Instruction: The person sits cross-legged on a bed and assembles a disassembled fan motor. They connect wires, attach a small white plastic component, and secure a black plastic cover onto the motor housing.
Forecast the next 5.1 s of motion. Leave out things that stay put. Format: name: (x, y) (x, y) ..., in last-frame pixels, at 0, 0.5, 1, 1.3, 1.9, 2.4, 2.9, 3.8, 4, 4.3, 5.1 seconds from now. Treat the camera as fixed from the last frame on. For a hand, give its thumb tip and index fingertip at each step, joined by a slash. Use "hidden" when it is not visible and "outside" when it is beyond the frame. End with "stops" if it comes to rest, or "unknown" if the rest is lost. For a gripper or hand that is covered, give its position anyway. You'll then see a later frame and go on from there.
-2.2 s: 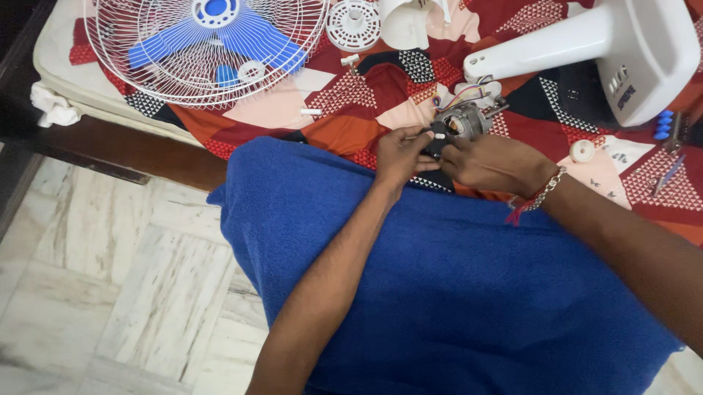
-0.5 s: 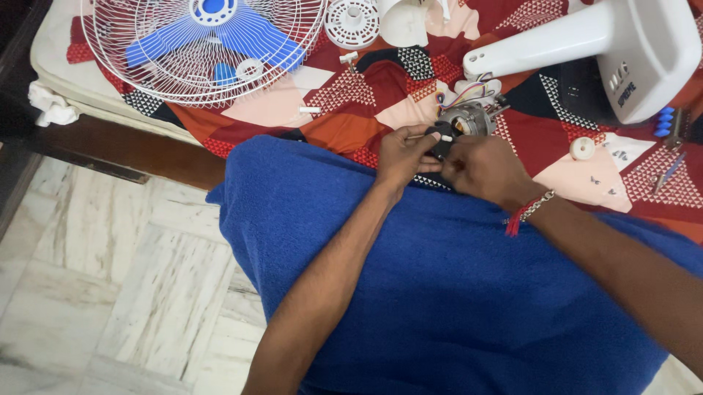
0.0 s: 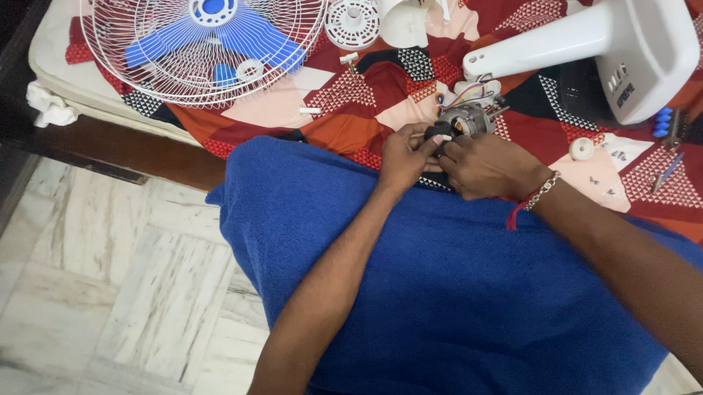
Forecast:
left hand: (438, 137)/(436, 127) (430, 134)/(431, 125) (432, 134)/(431, 124) (430, 133)/(430, 123) (431, 134)/(430, 123) (426, 131)/(425, 124) stops
right hand: (451, 175)/(455, 163) (456, 178)/(461, 170) (447, 181)/(452, 173) (443, 175)/(450, 170) (436, 178)/(443, 177) (433, 166)/(441, 167) (432, 161)/(447, 157) (435, 167)/(449, 166) (439, 170)/(443, 165) (434, 172)/(444, 171) (443, 170)/(445, 172)

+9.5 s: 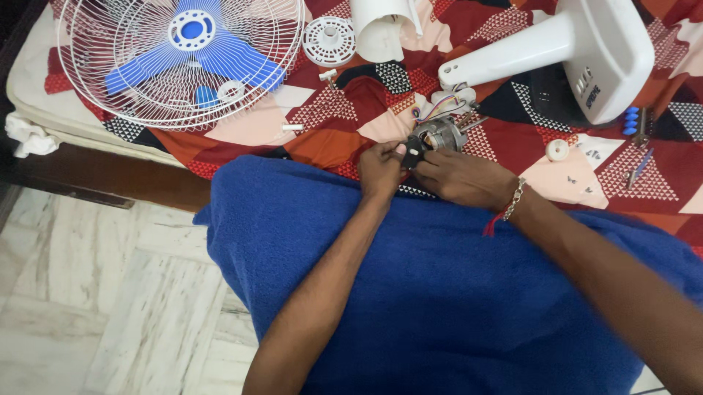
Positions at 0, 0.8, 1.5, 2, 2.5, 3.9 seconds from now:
left hand: (403, 146)/(403, 143) (403, 144)/(403, 139) (399, 149)/(401, 147) (400, 150)/(399, 146) (402, 148)/(391, 140) (403, 148)/(401, 115)
right hand: (431, 187)/(420, 176) (413, 181)/(417, 176) (424, 180)/(430, 176) (424, 182)/(429, 178) (428, 177)/(432, 178) (442, 164)/(437, 166)

